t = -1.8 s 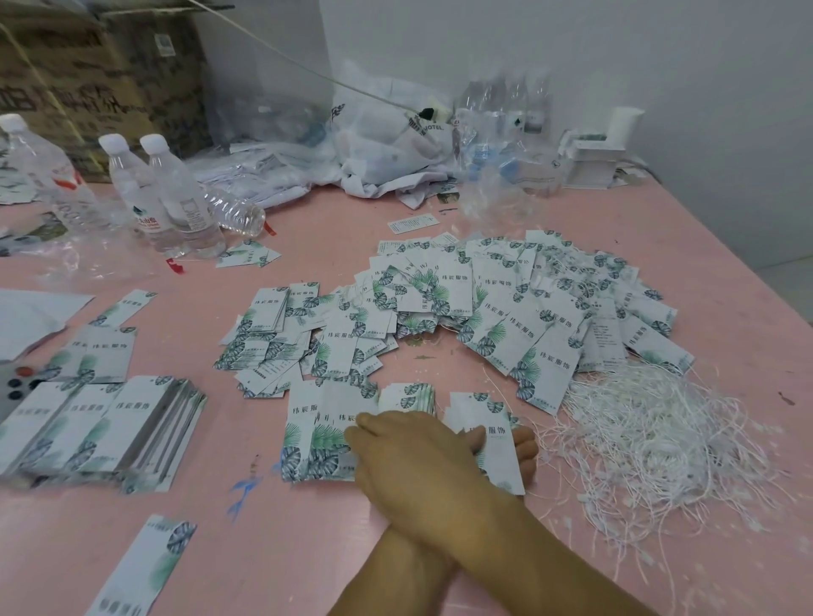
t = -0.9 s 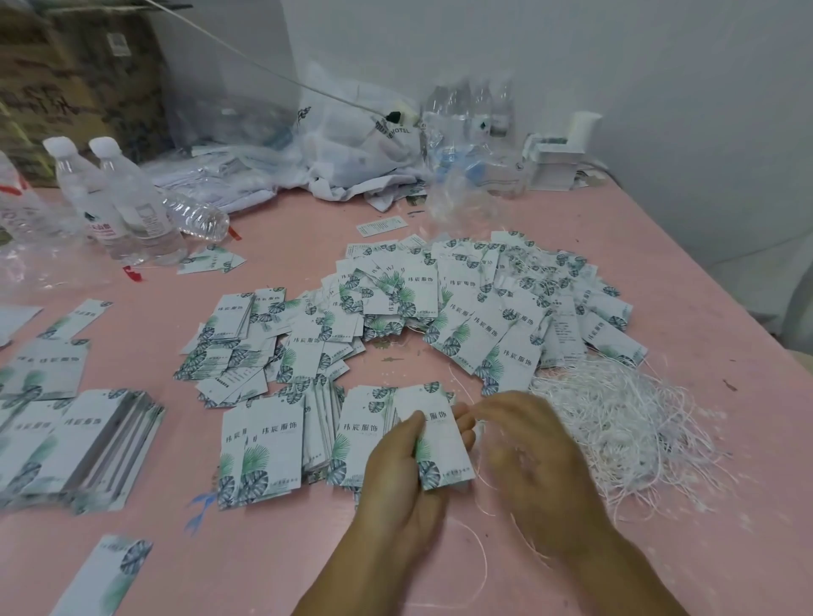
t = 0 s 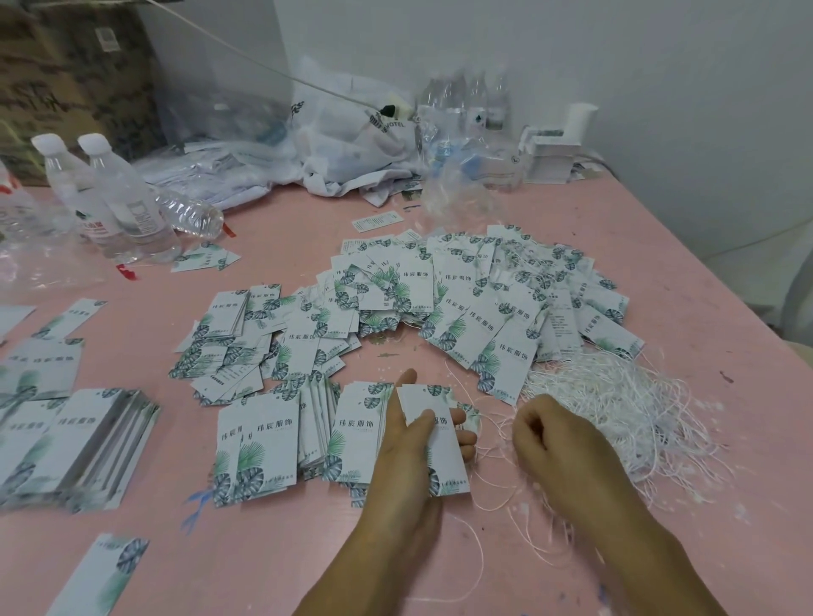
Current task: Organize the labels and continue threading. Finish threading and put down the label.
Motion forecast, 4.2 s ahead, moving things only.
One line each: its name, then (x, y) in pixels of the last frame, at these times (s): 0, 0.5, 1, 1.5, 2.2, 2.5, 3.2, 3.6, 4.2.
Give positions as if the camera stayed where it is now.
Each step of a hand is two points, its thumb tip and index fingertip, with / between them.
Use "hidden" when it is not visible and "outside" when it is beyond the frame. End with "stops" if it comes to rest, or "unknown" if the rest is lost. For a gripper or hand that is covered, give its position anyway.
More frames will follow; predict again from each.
white leaf-print label: (437, 441) (445, 484) (453, 517) (443, 485) (448, 497) (452, 506) (449, 502) (449, 503) (457, 484)
white tag string: (508, 438) (496, 423) (477, 451) (495, 402) (473, 429) (475, 431) (471, 432) (463, 431) (494, 416)
left hand: (431, 413)/(424, 369) (459, 450)/(448, 415) (477, 423)/(478, 466) (443, 405)/(453, 410) (465, 421)/(470, 433) (478, 428)/(481, 444) (469, 431)/(476, 440) (459, 428)/(476, 436) (453, 440)/(479, 414)
right hand: (516, 425)/(520, 440) (505, 420)/(487, 399) (473, 449)/(468, 452) (552, 382)/(550, 388) (494, 420)/(486, 403) (470, 429)/(461, 415) (465, 433)/(450, 421) (460, 434)/(448, 417) (495, 410)/(490, 408)

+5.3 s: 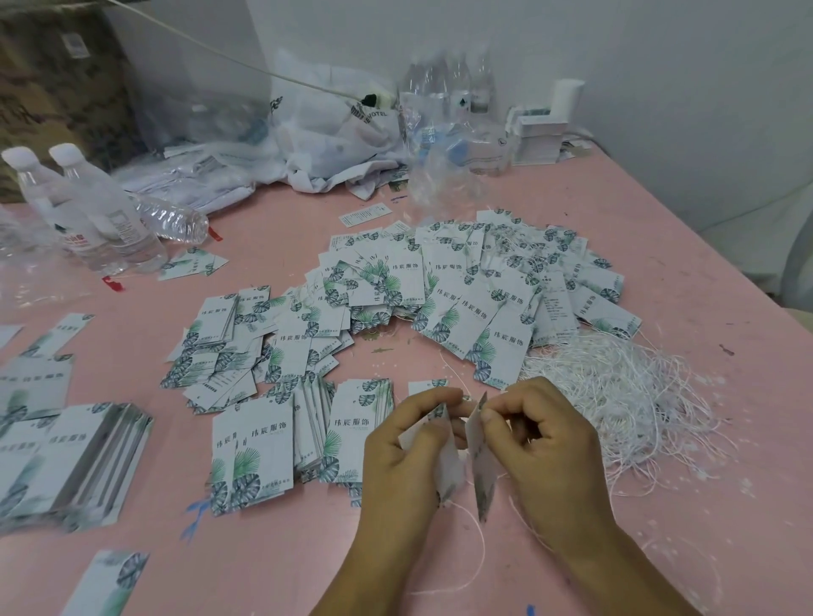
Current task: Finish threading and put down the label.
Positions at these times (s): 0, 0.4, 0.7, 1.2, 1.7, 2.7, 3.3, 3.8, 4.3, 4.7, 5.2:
white leaf-print label: (480, 457) (479, 474) (466, 462) (473, 465) (483, 481) (476, 476) (512, 473) (459, 437) stops
white leaf-print label: (434, 451) (431, 440) (421, 439) (428, 440) (444, 462) (455, 463) (447, 437) (437, 434) (433, 435) (433, 432) (446, 443)
white tag string: (475, 409) (462, 417) (476, 428) (455, 419) (462, 417) (459, 406) (471, 407) (443, 414) (456, 402) (458, 399) (480, 416)
left hand: (452, 431)/(465, 400) (457, 414)/(453, 398) (438, 404)/(433, 393) (446, 412)/(448, 399) (423, 402)/(444, 415) (469, 414)/(462, 418) (406, 392)/(424, 398) (373, 380)/(378, 386) (393, 385)/(401, 382) (395, 395)/(401, 378) (447, 413)/(449, 411)
right hand: (484, 414)/(483, 420) (467, 424)/(462, 423) (526, 382)/(513, 372) (456, 426)/(457, 412) (466, 417)/(466, 423) (461, 417)/(461, 420) (526, 388)/(512, 367) (511, 382)/(505, 374) (514, 388)/(503, 363) (521, 379)/(516, 370) (500, 399)/(492, 388)

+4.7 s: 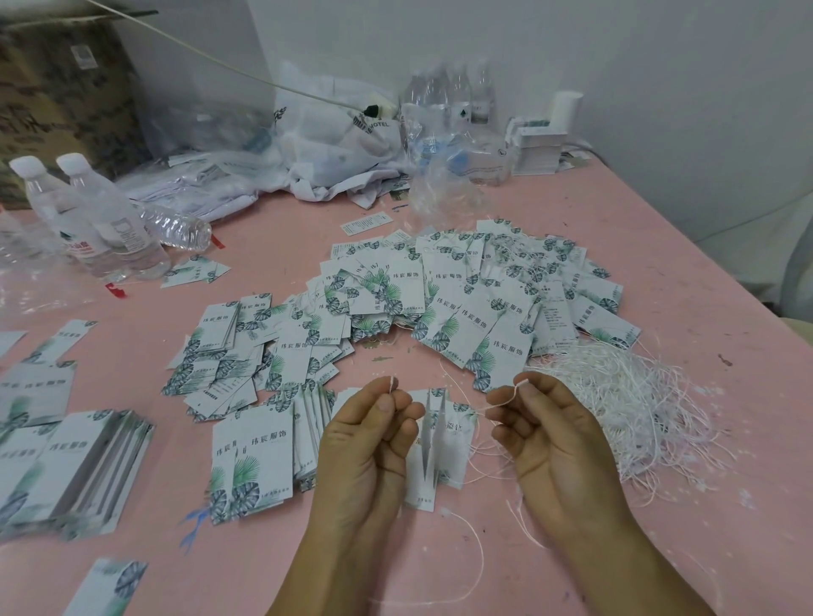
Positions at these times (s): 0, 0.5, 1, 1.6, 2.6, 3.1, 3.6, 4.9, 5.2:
white leaf-print label: (456, 445) (461, 445) (467, 448) (471, 465) (477, 470) (478, 473) (448, 457) (493, 363) (480, 312)
white leaf-print label: (432, 442) (445, 453) (452, 459) (458, 459) (464, 466) (464, 471) (443, 461) (493, 363) (478, 300)
white tag string: (457, 409) (479, 426) (474, 424) (468, 430) (468, 431) (469, 434) (410, 415) hidden hidden
left hand: (394, 404)/(401, 388) (446, 423)/(449, 421) (457, 431)/(462, 432) (460, 432)/(463, 431) (471, 440)/(469, 440) (470, 439)/(462, 444) (395, 394)/(397, 395) (458, 432)/(469, 404) (449, 432)/(471, 425)
right hand: (519, 389)/(515, 380) (499, 409)/(491, 398) (493, 425)/(487, 413) (474, 434)/(472, 414) (474, 435)/(464, 421) (463, 442)/(465, 428) (447, 465)/(439, 399) (490, 375)/(483, 365) (502, 300)/(495, 289)

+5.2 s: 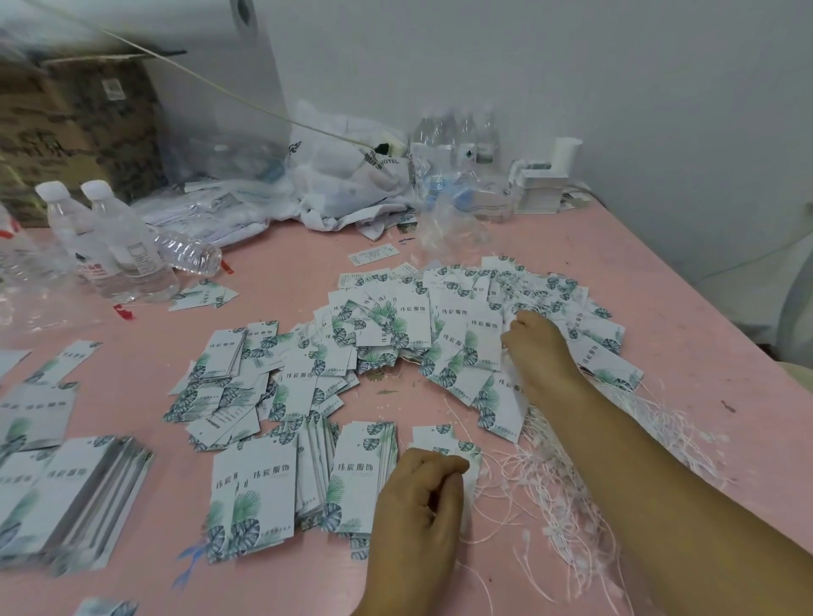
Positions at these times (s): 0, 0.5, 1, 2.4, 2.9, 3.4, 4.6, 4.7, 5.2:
white leaf-print label: hidden (264, 494) (264, 494) (264, 494) hidden hidden hidden hidden (442, 499)
left hand: (455, 473)/(479, 467) (424, 463)/(438, 457) (383, 454)/(400, 444) unknown
right hand: (507, 338)/(501, 326) (422, 475)/(411, 462) (368, 498)/(354, 504) unknown

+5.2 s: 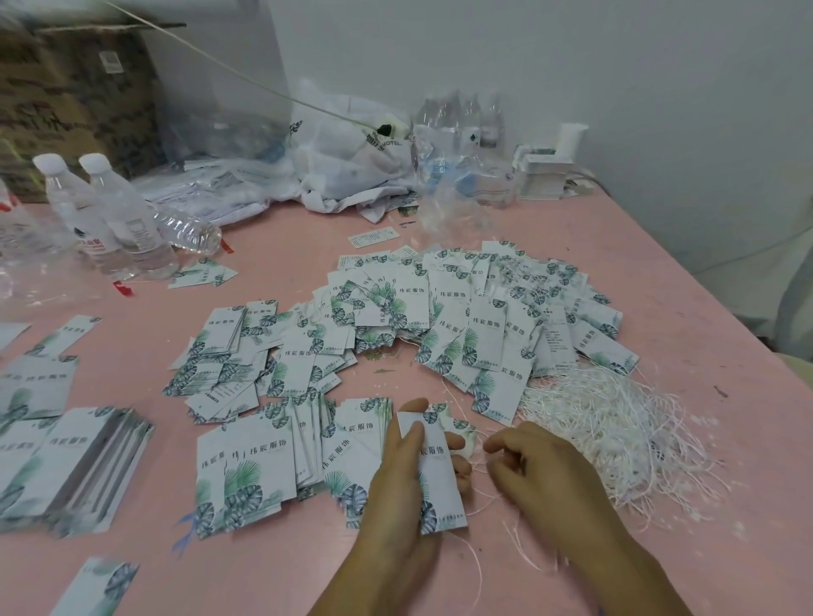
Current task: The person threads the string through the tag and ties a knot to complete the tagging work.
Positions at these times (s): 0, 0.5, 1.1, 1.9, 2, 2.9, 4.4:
white leaf-print label: (436, 472) (443, 499) (449, 512) (443, 510) (444, 510) (443, 507) (415, 485)
white tag string: (488, 457) (490, 436) (465, 437) (449, 426) (450, 427) (462, 434) (486, 434)
left hand: (427, 424)/(436, 400) (465, 459)/(441, 434) (476, 446)/(475, 442) (455, 436)/(451, 442) (457, 436)/(455, 444) (449, 429)/(449, 442) (407, 412)/(410, 420)
right hand: (490, 462)/(481, 455) (503, 436)/(501, 443) (475, 451)/(466, 441) (483, 448)/(480, 412) (476, 450)/(469, 415) (492, 432)/(494, 413) (525, 421)/(519, 407)

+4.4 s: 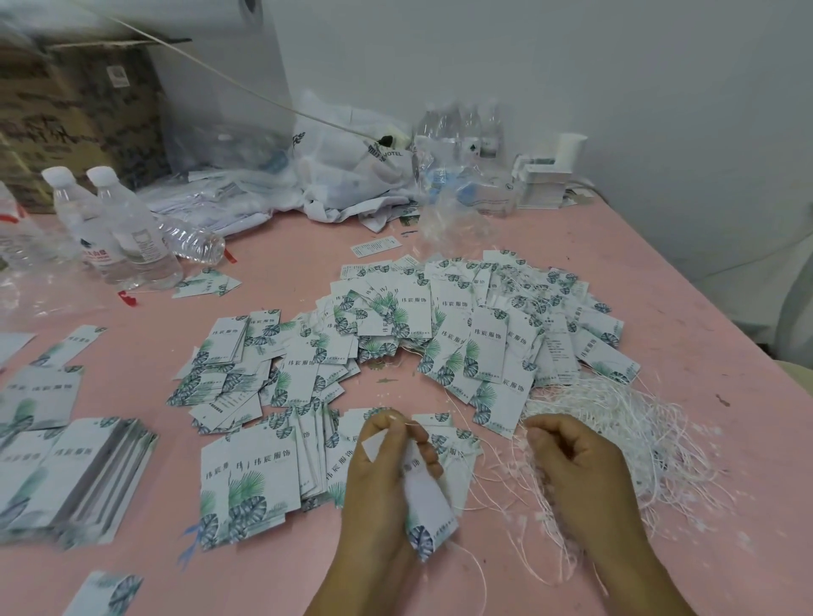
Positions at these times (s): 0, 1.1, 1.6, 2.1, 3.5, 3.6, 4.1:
white leaf-print label: (419, 495) (460, 530) (460, 495) (464, 497) (473, 481) (473, 483) (482, 485)
white leaf-print label: hidden hidden hidden (442, 466) (416, 474) (409, 472) (436, 490)
white tag string: (489, 445) (479, 450) (498, 446) (473, 453) (461, 450) (462, 449) (471, 451)
left hand: (411, 423)/(413, 430) (464, 479)/(494, 470) (458, 454)/(466, 424) (487, 465)/(468, 423) (442, 436)/(427, 421) (425, 436)/(416, 418) (448, 448)/(441, 431)
right hand: (528, 431)/(522, 416) (484, 456)/(480, 453) (508, 441)/(498, 432) (476, 456)/(472, 448) (486, 454)/(478, 440) (500, 456)/(489, 447) (491, 455)/(475, 441)

